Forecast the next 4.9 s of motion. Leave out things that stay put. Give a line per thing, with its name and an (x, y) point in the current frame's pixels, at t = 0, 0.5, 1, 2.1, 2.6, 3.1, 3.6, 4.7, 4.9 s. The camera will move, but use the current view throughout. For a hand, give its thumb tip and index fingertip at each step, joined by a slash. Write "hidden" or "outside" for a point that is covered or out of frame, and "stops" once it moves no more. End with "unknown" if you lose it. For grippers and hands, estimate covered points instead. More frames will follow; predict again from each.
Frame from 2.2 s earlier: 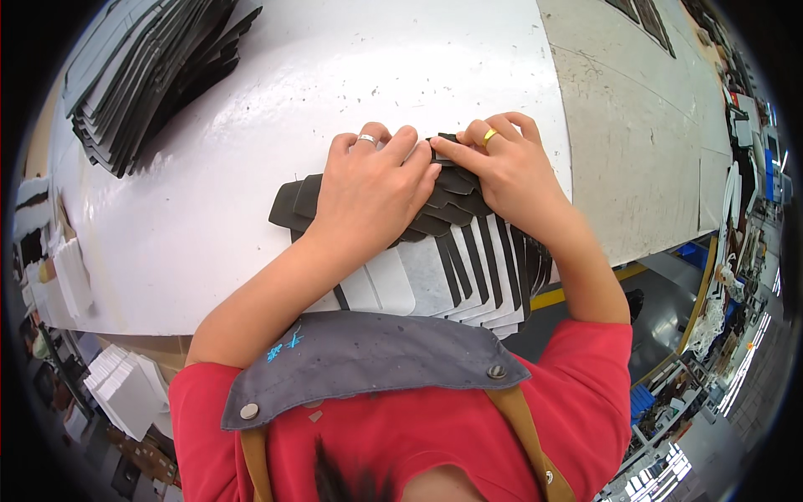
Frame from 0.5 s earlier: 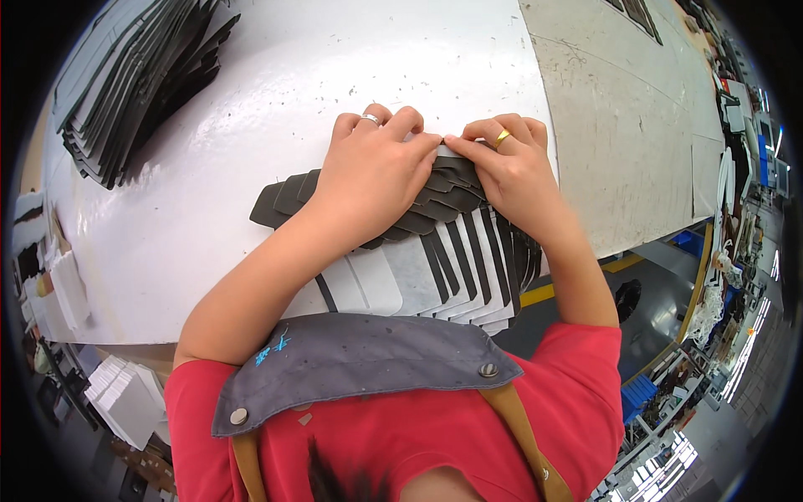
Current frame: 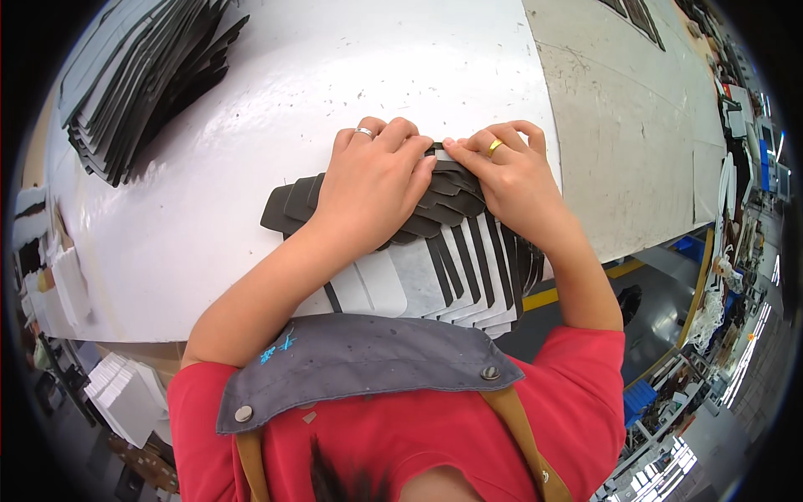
bundle of black and grey fabric panels: (414, 245) (416, 245) (417, 246) (442, 221) (297, 255) hidden hidden hidden hidden
black fabric panel with grey backing: hidden hidden hidden hidden (414, 428) (71, 263) (99, 166) (139, 272) (255, 244)
left hand: (427, 164)/(420, 150) (421, 171)/(418, 153) (423, 168)/(415, 146) (427, 168)/(402, 100) unknown
right hand: (481, 165)/(453, 145) (481, 160)/(446, 145) (487, 151)/(487, 147) (466, 108)/(458, 120) unknown

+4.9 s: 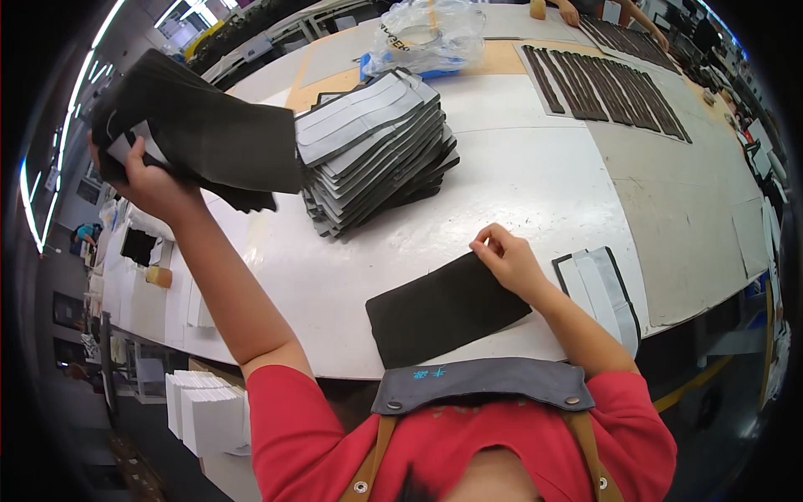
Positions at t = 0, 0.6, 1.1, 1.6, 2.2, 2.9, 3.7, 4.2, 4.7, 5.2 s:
bundle of black and grey fabric panels: (201, 132) (374, 113) (369, 114) (369, 112) (371, 117) (371, 117) (371, 117) (371, 117) (371, 117) hidden
black fabric panel with grey backing: (445, 310) (446, 316) (444, 318) (441, 318) (447, 276) (481, 289) (482, 288) (482, 287) (486, 297) (484, 305)
left hand: (142, 138)/(122, 124) (396, 133)/(392, 108) (385, 148)/(388, 117) (394, 155)/(390, 143) (430, 218)/(441, 224) (463, 250)/(454, 215) (465, 254)/(462, 224) (464, 249)/(459, 219) (464, 254)/(460, 222) (464, 253)/(470, 239)
right hand: (473, 244)/(480, 245) (465, 265)/(464, 263) (465, 268)/(463, 263) (474, 274)/(465, 270) (516, 223)/(501, 215) (456, 168)/(445, 149) (451, 119)/(452, 112) (473, 137)/(474, 135) (487, 220)/(483, 218) (490, 235)/(478, 224)

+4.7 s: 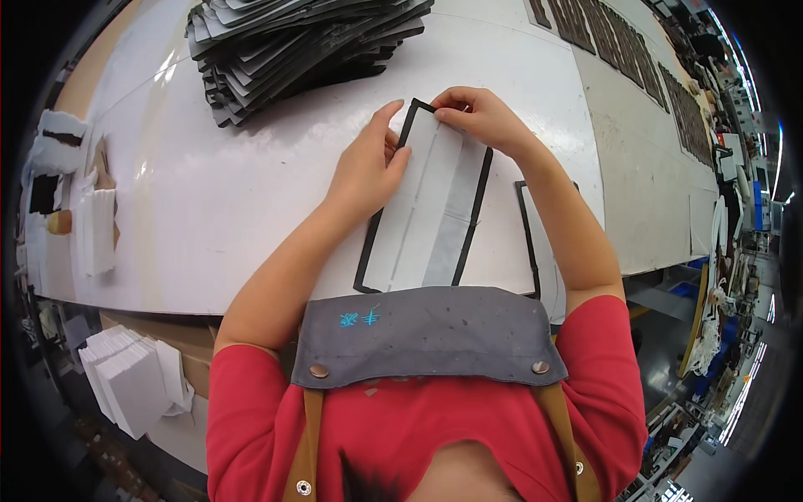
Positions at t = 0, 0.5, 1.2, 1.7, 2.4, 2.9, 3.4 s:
left hand: (404, 151)/(404, 111) (402, 150)/(412, 133) (400, 145)/(414, 123) (399, 148)/(404, 115) (396, 146)/(396, 122) (396, 141)/(400, 117) (386, 130)/(394, 107)
right hand: (437, 114)/(431, 112) (438, 132)/(426, 117) (435, 143)/(428, 128) (438, 148)/(416, 123) (436, 146)/(416, 122) (450, 140)/(443, 124) (480, 159)/(481, 141)

